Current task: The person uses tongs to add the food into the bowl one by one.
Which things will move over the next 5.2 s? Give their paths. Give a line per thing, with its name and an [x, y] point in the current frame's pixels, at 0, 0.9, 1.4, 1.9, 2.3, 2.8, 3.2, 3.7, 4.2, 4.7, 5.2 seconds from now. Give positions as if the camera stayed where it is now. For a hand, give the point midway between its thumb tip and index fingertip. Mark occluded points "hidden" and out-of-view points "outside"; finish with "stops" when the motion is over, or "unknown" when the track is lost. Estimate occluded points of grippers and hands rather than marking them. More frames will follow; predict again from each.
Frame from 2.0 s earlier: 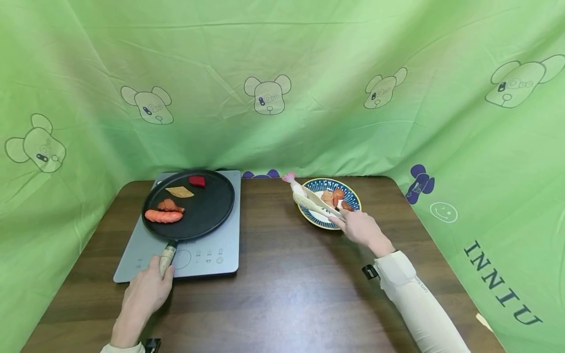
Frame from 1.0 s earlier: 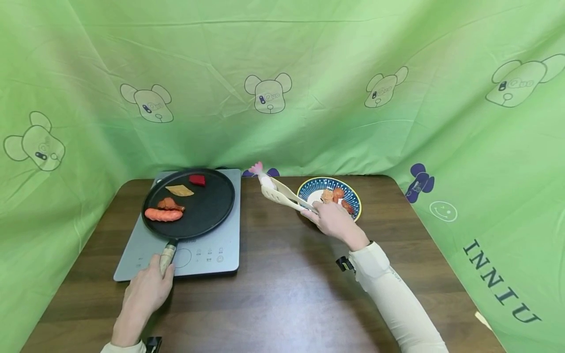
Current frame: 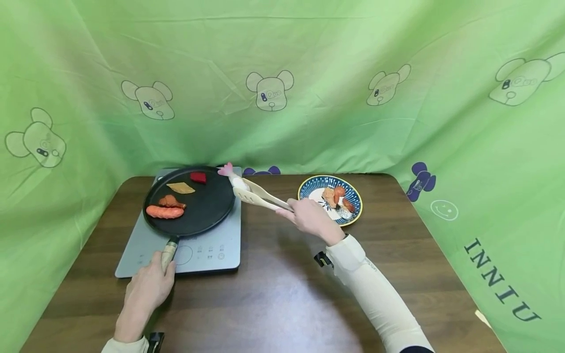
cream and pink tongs: [268, 200] [250, 198] [244, 199] [238, 199] [231, 198] [227, 196] [225, 194] [223, 193] [221, 193] [218, 194] [216, 193]
white shrimp with pink tail: [234, 178] [218, 177] [211, 181] [205, 182] [200, 180] [194, 180] [194, 178] [193, 177] [191, 178] stops
right hand: [289, 215] [271, 211] [263, 212] [258, 212] [252, 211] [247, 207] [246, 205] [242, 205] [238, 205] [235, 206] [232, 205]

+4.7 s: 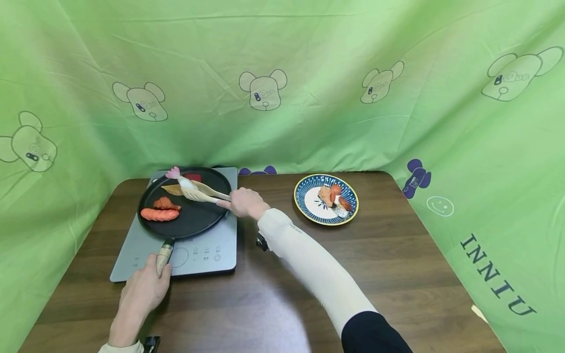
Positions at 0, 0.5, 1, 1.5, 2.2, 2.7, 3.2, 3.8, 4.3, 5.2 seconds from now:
cream and pink tongs: [213, 195] [211, 194] [210, 194] [210, 196] [213, 194] [217, 196] [221, 191] [275, 186] [313, 187] [347, 205]
white shrimp with pink tail: [183, 180] [181, 179] [179, 179] [182, 185] [186, 187] [190, 192] stops
right hand: [230, 207] [228, 206] [225, 207] [227, 206] [231, 204] [237, 200] [242, 196] [293, 196] [330, 198] [370, 219]

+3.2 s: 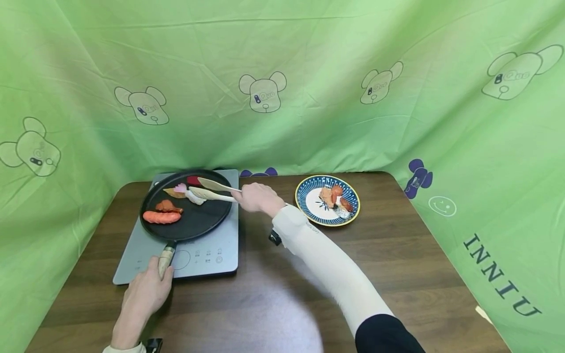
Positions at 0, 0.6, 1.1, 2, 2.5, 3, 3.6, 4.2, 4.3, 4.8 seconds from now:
cream and pink tongs: [222, 193] [276, 187] [313, 188] [348, 206] [345, 205] [342, 204] [339, 203] [333, 198] stops
light orange fried chicken piece: [326, 196] [326, 196] [326, 196] [326, 196] [326, 196] [324, 192] [318, 191] [317, 186] stops
right hand: [243, 198] [293, 197] [331, 199] [371, 220] [369, 219] [362, 215] [357, 215] [348, 211] stops

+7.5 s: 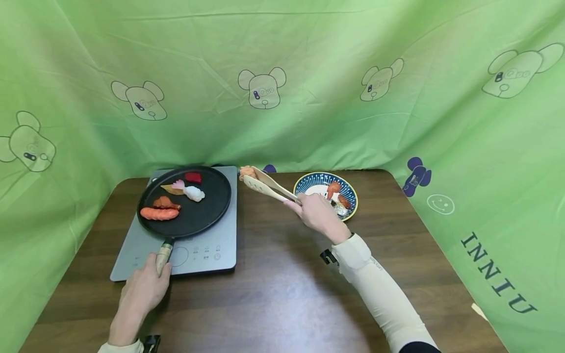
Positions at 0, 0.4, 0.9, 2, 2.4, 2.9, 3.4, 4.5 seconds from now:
cream and pink tongs: [277, 191] [258, 192] [243, 198] [231, 207] [226, 206] [221, 203] [217, 200] [210, 197]
light orange fried chicken piece: [248, 175] [227, 177] [212, 185] [200, 197] [196, 196] [192, 194] [187, 192] [181, 188]
right hand: [299, 208] [280, 208] [265, 213] [252, 220] [247, 218] [243, 215] [238, 212] [231, 209]

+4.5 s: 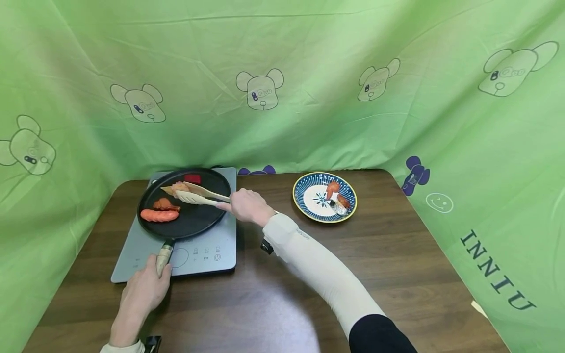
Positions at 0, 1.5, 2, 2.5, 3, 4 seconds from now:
cream and pink tongs: [209, 198] [201, 198] [203, 194] [237, 190] [277, 188] [340, 204]
right hand: [231, 209] [222, 210] [223, 207] [256, 202] [297, 202] [365, 216]

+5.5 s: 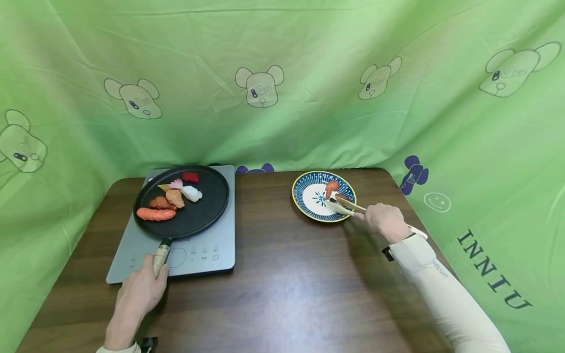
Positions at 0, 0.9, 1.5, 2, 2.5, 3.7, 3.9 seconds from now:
cream and pink tongs: [352, 209] [356, 206] [353, 204] [350, 200] [347, 200] [319, 196] [311, 196]
small grey-white food piece: [336, 207] [338, 201] [336, 198] [334, 192] [330, 190] [299, 183] [290, 182]
right hand: [371, 220] [377, 218] [374, 219] [371, 218] [367, 219] [339, 213] [331, 212]

